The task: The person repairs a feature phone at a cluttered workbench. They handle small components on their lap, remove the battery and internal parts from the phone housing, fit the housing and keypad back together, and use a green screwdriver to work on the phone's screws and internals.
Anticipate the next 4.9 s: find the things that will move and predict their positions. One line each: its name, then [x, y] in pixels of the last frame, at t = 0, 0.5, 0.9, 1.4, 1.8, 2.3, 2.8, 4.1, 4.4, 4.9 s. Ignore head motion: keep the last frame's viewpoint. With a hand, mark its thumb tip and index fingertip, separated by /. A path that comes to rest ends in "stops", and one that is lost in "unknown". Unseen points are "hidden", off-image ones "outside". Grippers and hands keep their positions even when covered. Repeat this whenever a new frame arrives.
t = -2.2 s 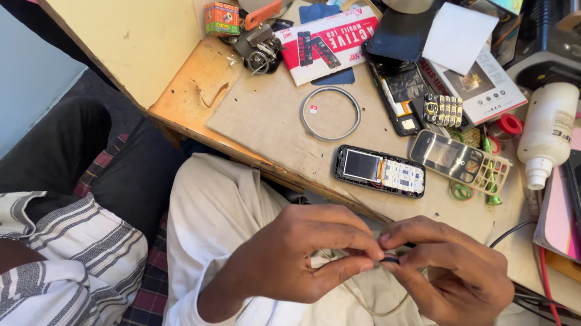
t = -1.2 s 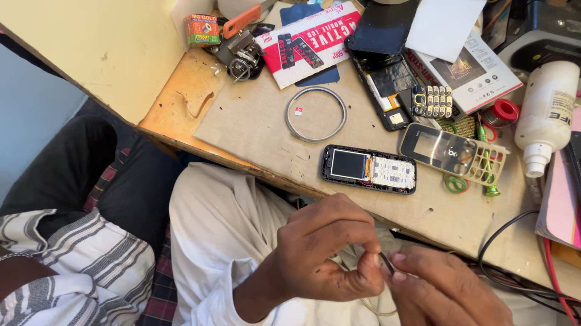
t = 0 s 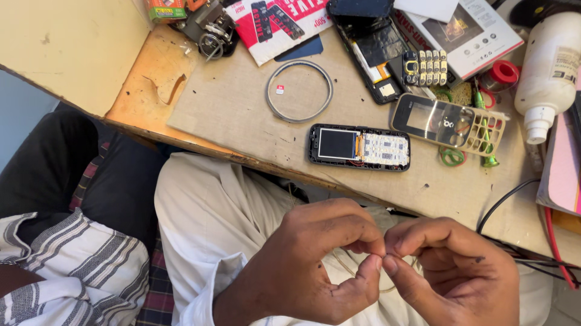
small black and white adhesive strip: [383, 258] [403, 256] [414, 258] [408, 260] [412, 252] [417, 243] [422, 235] [418, 234] [416, 224] [407, 234]
left hand: [375, 266]/[367, 257] [398, 257]/[393, 249] [414, 261]/[405, 247] [405, 263]/[406, 248] [405, 262]/[414, 245] [410, 261]/[413, 247] [409, 217]/[405, 222] [415, 236]/[411, 232] [412, 215]/[409, 214] [396, 236]/[386, 235]
right hand: [388, 267]/[399, 253] [409, 263]/[419, 249] [416, 267]/[431, 252] [411, 274]/[438, 255] [413, 270]/[437, 251] [417, 267]/[418, 249] [429, 258]/[432, 234] [415, 250]/[433, 214] [415, 241]/[416, 219] [411, 245]/[418, 235]

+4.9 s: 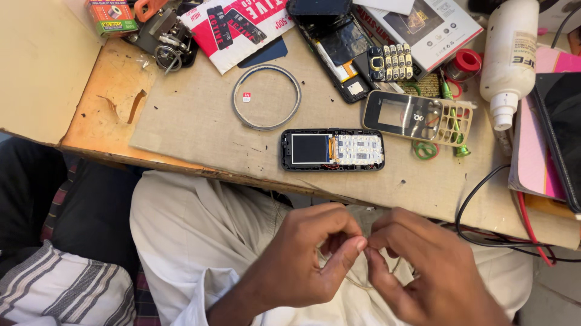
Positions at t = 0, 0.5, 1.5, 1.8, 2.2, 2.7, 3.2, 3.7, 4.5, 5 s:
small black and white adhesive strip: [366, 246] [397, 220] [363, 281] hidden hidden hidden [378, 292] hidden hidden hidden
left hand: [355, 249]/[345, 248] [324, 227]/[332, 231] [354, 284]/[354, 274] [359, 313]/[364, 297] outside/[365, 312] outside/[379, 298] [365, 296]/[370, 278] [363, 299]/[358, 299] [360, 317]/[359, 291] [362, 303]/[360, 287]
right hand: [370, 257]/[376, 247] [399, 228]/[394, 220] [366, 285]/[375, 279] [369, 298]/[385, 296] [370, 301]/[386, 301] [376, 303]/[398, 305] [381, 289]/[395, 290] [389, 317]/[379, 311] [384, 309]/[381, 311] [383, 310]/[382, 310]

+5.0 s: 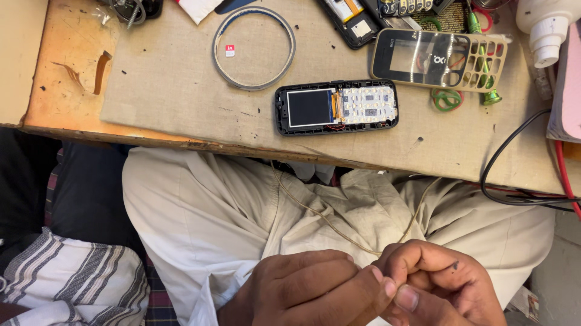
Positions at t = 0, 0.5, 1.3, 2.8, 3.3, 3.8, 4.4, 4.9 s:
small black and white adhesive strip: hidden hidden hidden hidden [344, 246] [256, 236] [131, 164] [172, 153]
left hand: [376, 297]/[375, 284] [380, 292]/[380, 285] [392, 278]/[385, 271] [412, 282]/[404, 280] [340, 248]/[339, 239] [274, 223]/[282, 216] [234, 189]/[200, 146] [244, 169]/[251, 146]
right hand: [398, 291]/[397, 291] [402, 291]/[402, 291] [404, 280]/[401, 280] [421, 268]/[415, 258] [363, 249]/[365, 239] [318, 223]/[312, 194] [279, 159]/[248, 98] [318, 140]/[291, 108]

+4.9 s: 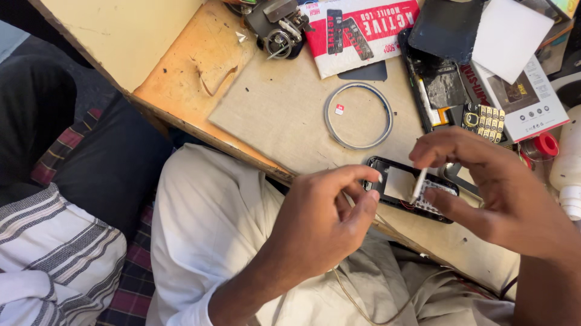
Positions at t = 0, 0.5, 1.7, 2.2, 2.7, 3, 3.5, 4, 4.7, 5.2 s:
small black and white adhesive strip: [379, 177] [444, 190] [418, 178] [405, 177] [412, 176] [412, 176] [412, 176] [387, 164] [379, 164] [375, 166]
opened black feature phone with LCD screen: [410, 189] [410, 189] [411, 188] [405, 186] [413, 185] [416, 183] [420, 190] [406, 174] [400, 169] [397, 170]
left hand: [371, 201]/[372, 184] [419, 215]/[418, 192] [381, 200]/[379, 179] [377, 199]/[375, 177] [377, 198]/[378, 175] [391, 203]/[393, 166] [399, 219]/[416, 144] [392, 199]/[379, 160] [380, 193]/[366, 159] [382, 191]/[367, 158]
right hand: [427, 200]/[419, 170] [483, 210]/[475, 190] [414, 187]/[414, 174] [414, 195]/[405, 176] [445, 188]/[421, 165] [439, 210]/[407, 176] [457, 196]/[450, 173] [397, 188]/[403, 180] [393, 187]/[398, 172] [386, 186]/[389, 176]

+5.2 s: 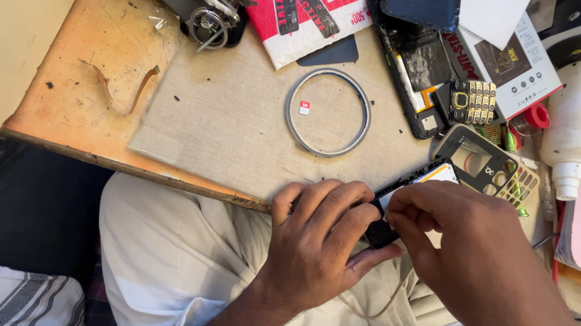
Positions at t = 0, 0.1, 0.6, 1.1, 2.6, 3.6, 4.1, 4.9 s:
small black and white adhesive strip: [385, 214] [386, 218] [394, 238] [401, 259] [381, 216] [387, 229] hidden hidden
opened black feature phone with LCD screen: [408, 201] [408, 200] [413, 227] [418, 254] [399, 211] [394, 215] [379, 224] [400, 210]
left hand: [400, 255]/[375, 211] [396, 254]/[370, 215] [350, 169]/[344, 181] [405, 291]/[381, 254] [388, 249]/[365, 210] [388, 252]/[367, 209] [387, 251]/[363, 208] [376, 240]/[363, 205]
right hand: [397, 228]/[398, 213] [396, 228]/[399, 217] [364, 170]/[368, 169] [426, 260]/[417, 244] [389, 224]/[390, 206] [398, 227]/[398, 217] [389, 221]/[390, 208] [402, 249]/[378, 205]

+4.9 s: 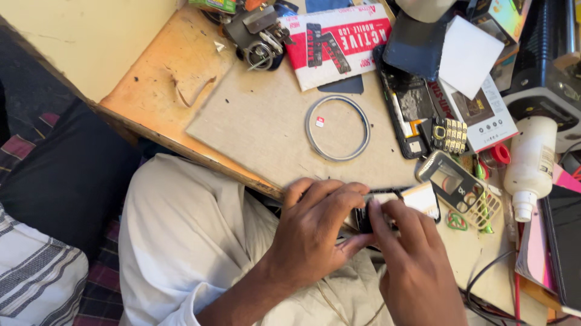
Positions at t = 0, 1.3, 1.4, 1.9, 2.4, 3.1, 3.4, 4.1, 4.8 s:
opened black feature phone with LCD screen: [397, 207] [393, 199] [393, 201] [392, 200] [388, 196] [388, 191] [386, 189] [385, 189] [389, 198]
left hand: [371, 239]/[362, 198] [375, 233]/[361, 195] [375, 235]/[360, 197] [372, 236]/[359, 196] [373, 231]/[357, 195] [372, 226]/[354, 192] [374, 222]/[354, 190] [372, 220]/[354, 190] [371, 231]/[366, 199]
right hand: [394, 256]/[374, 208] [387, 220]/[380, 206] [386, 221]/[380, 206] [385, 223]/[379, 211] [376, 213]/[378, 201] [379, 213]/[380, 199] [377, 212]/[377, 199] [375, 211]/[376, 195] [476, 257]/[480, 251]

